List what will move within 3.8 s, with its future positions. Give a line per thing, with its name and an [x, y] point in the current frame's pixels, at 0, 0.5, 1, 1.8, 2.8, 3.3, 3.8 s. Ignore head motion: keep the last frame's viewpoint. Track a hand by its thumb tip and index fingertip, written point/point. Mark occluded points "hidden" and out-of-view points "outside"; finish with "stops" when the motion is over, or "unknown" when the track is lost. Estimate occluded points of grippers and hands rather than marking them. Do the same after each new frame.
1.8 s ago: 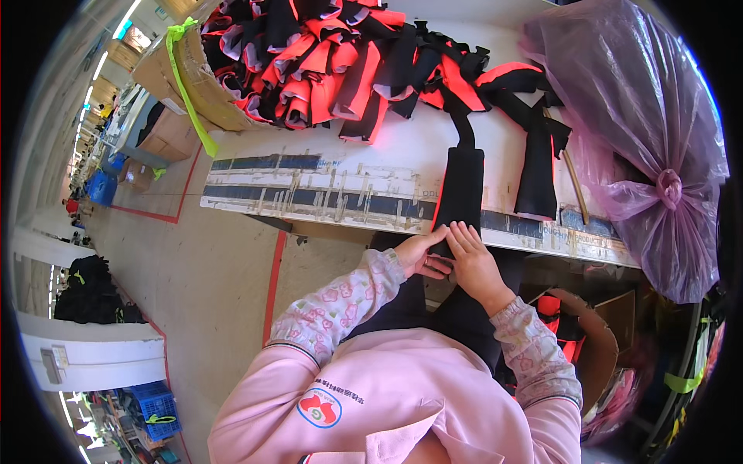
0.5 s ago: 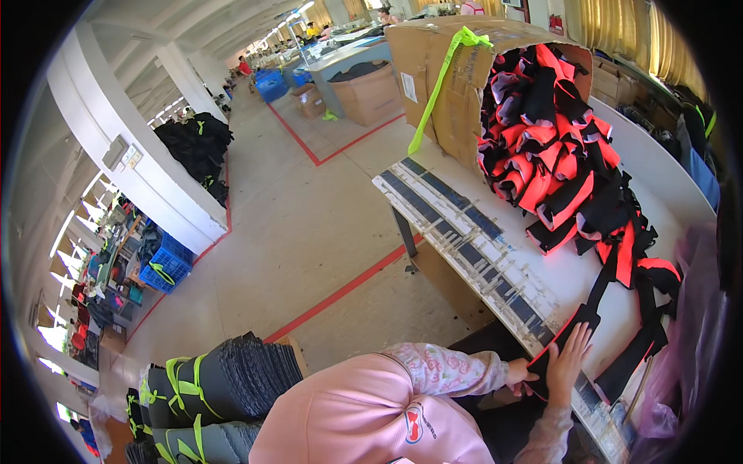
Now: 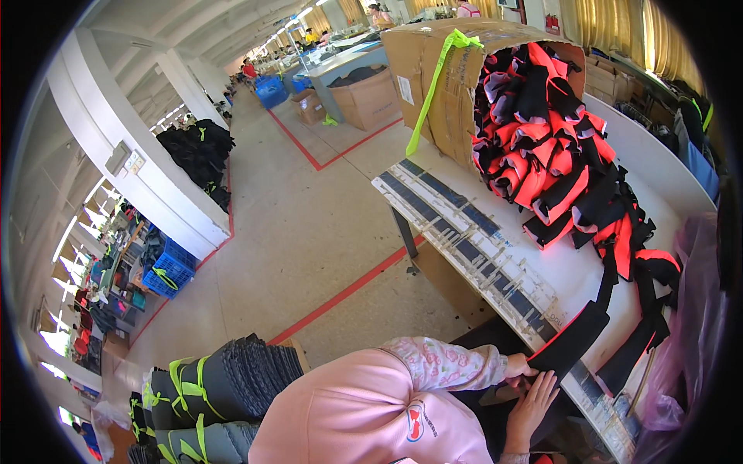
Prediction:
black and neon-red fabric strap sleeve: [571, 341] [570, 342] [570, 342] [576, 342] [568, 361] hidden hidden
left hand: [540, 371]/[536, 380] [546, 376]/[539, 389] [546, 376]/[538, 390] [556, 361]/[550, 390] [578, 345]/[584, 336] [558, 375]/[559, 375] [551, 359]/[550, 363]
right hand: [527, 395]/[546, 375] [549, 392]/[554, 376] [550, 391]/[554, 377] [558, 394]/[569, 379] [546, 404]/[557, 391] [611, 445]/[615, 432] [596, 440]/[614, 428]

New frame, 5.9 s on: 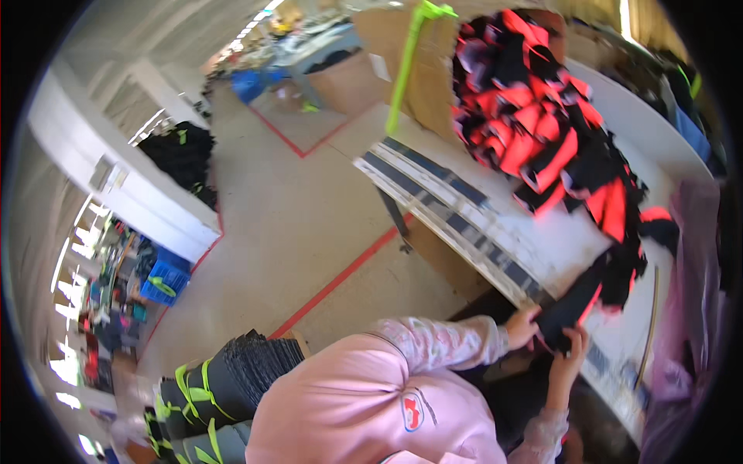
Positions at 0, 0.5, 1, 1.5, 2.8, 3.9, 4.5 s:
black and neon-red fabric strap sleeve: [570, 309] [574, 303] [575, 301] [573, 301] [575, 309] [565, 294] [583, 323]
wooden stick: [651, 325] [651, 325] [651, 325] [651, 325] [651, 325] [658, 309] [651, 334]
left hand: [539, 328]/[545, 317] [539, 331]/[543, 340] [544, 329]/[546, 337] [546, 326]/[551, 341] [552, 339]/[559, 347] [538, 331]/[542, 336] [549, 349]/[551, 359]
right hand: [562, 353]/[567, 332] [555, 348]/[562, 328] [559, 348]/[564, 324] [556, 348]/[561, 322] [572, 300]/[595, 278] [638, 362]/[646, 357] [626, 387]/[628, 383]

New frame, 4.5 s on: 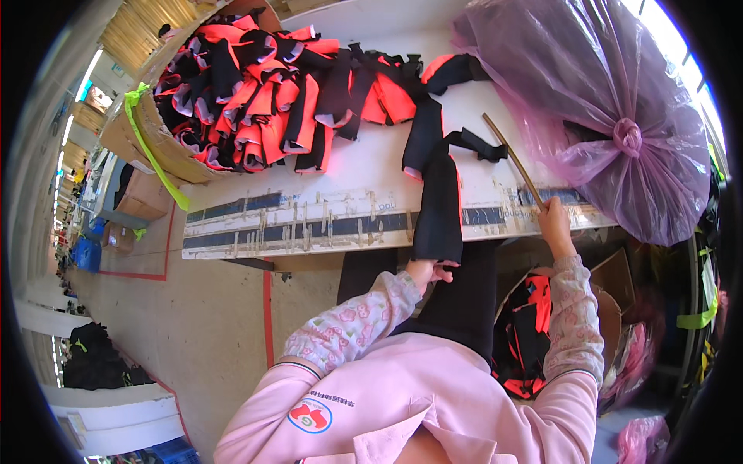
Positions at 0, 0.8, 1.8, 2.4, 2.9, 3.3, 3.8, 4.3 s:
black and neon-red fabric strap sleeve: [439, 211] [450, 209] [455, 215] [466, 213] [421, 117] [404, 198] [406, 205] [395, 209]
wooden stick: [515, 160] [477, 309] [481, 293] [475, 274] [473, 215] [430, 263] [467, 284] [516, 190]
left hand: [441, 251]/[452, 255] [452, 249]/[463, 256] [458, 259]/[468, 261] [461, 261]/[467, 259] [440, 200]/[447, 200] [418, 237]/[431, 241] [418, 243]/[432, 248] [410, 249]/[423, 254]
right hand: [549, 211]/[548, 206] [504, 363]/[493, 370] [494, 335]/[483, 351] [475, 283]/[464, 295] [476, 226]/[462, 242] [444, 264]/[437, 279] [508, 319]/[504, 320] [527, 231]/[526, 224]

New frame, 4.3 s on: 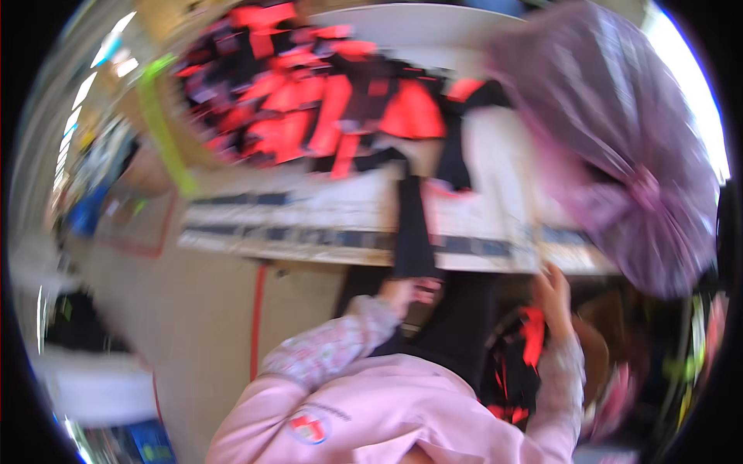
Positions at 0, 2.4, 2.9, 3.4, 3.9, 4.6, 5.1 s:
black and neon-red fabric strap sleeve: [413, 229] [414, 228] [428, 231] [443, 233] [435, 231] stops
wooden stick: [536, 232] [527, 219] stops
gray foam pad: hidden [459, 340] [449, 320] [435, 293] hidden hidden hidden
left hand: [421, 272]/[432, 278] [428, 275]/[438, 276] [432, 271]/[442, 272] [449, 276]/[455, 274] [449, 284]/[453, 266] [447, 277]/[454, 276] [449, 270]/[456, 263]
right hand: [540, 273]/[539, 266] [503, 328]/[489, 322] [481, 322]/[471, 311] [443, 338]/[437, 303] [444, 290]/[441, 275] [441, 278]/[442, 277] [440, 285]/[443, 281]

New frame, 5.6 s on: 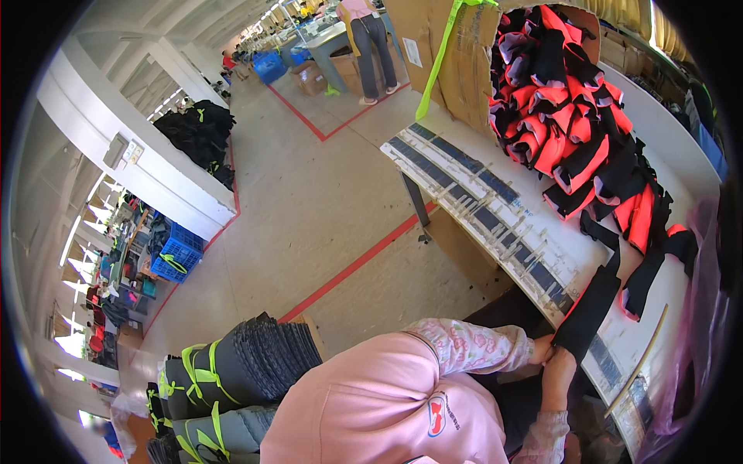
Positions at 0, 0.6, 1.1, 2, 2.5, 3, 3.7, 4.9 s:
black and neon-red fabric strap sleeve: [587, 313] [585, 309] [583, 312] [587, 303] [586, 302] [574, 314] [581, 320] outside
left hand: [563, 346]/[570, 349] [555, 348]/[561, 345] [557, 351]/[562, 354] [560, 348]/[562, 341] [559, 333]/[554, 342] [549, 344]/[543, 351] [555, 349]/[552, 359] [543, 390]/[548, 392]
right hand: [556, 352]/[557, 352] [549, 347]/[543, 352] [556, 342]/[556, 340] [568, 350]/[569, 333] [556, 348]/[567, 332] [577, 282]/[603, 267] [556, 369]/[570, 350] unknown

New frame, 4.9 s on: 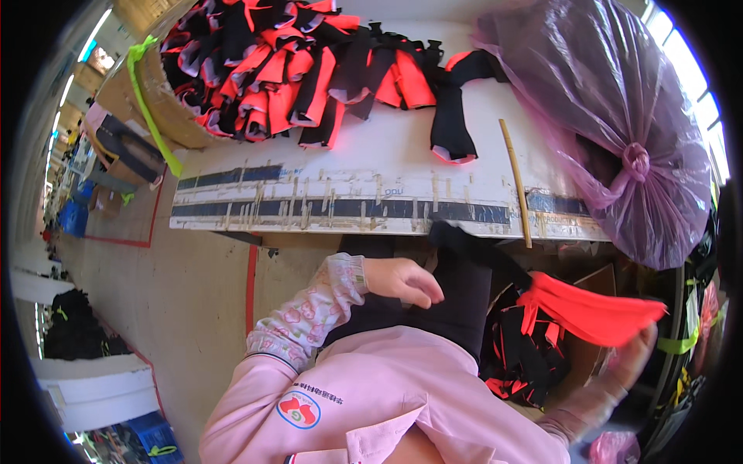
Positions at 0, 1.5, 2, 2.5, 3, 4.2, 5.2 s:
black and neon-red fabric strap sleeve: [450, 124] [398, 212] [404, 201] stops
wooden stick: [518, 181] [518, 181] [518, 181] [518, 181] [518, 174] [457, 284] [439, 269]
left hand: [431, 298]/[444, 291] [405, 256]/[409, 251] [409, 243]/[414, 235] [409, 244]/[417, 238] [416, 237]/[428, 234] [414, 239]/[427, 242] [421, 243]/[430, 253]
right hand: [631, 327]/[638, 311] [426, 253]/[428, 240] [428, 247]/[435, 231] [429, 251]/[435, 233] [526, 224]/[536, 216] [488, 322]/[483, 336] [447, 292]/[446, 306]

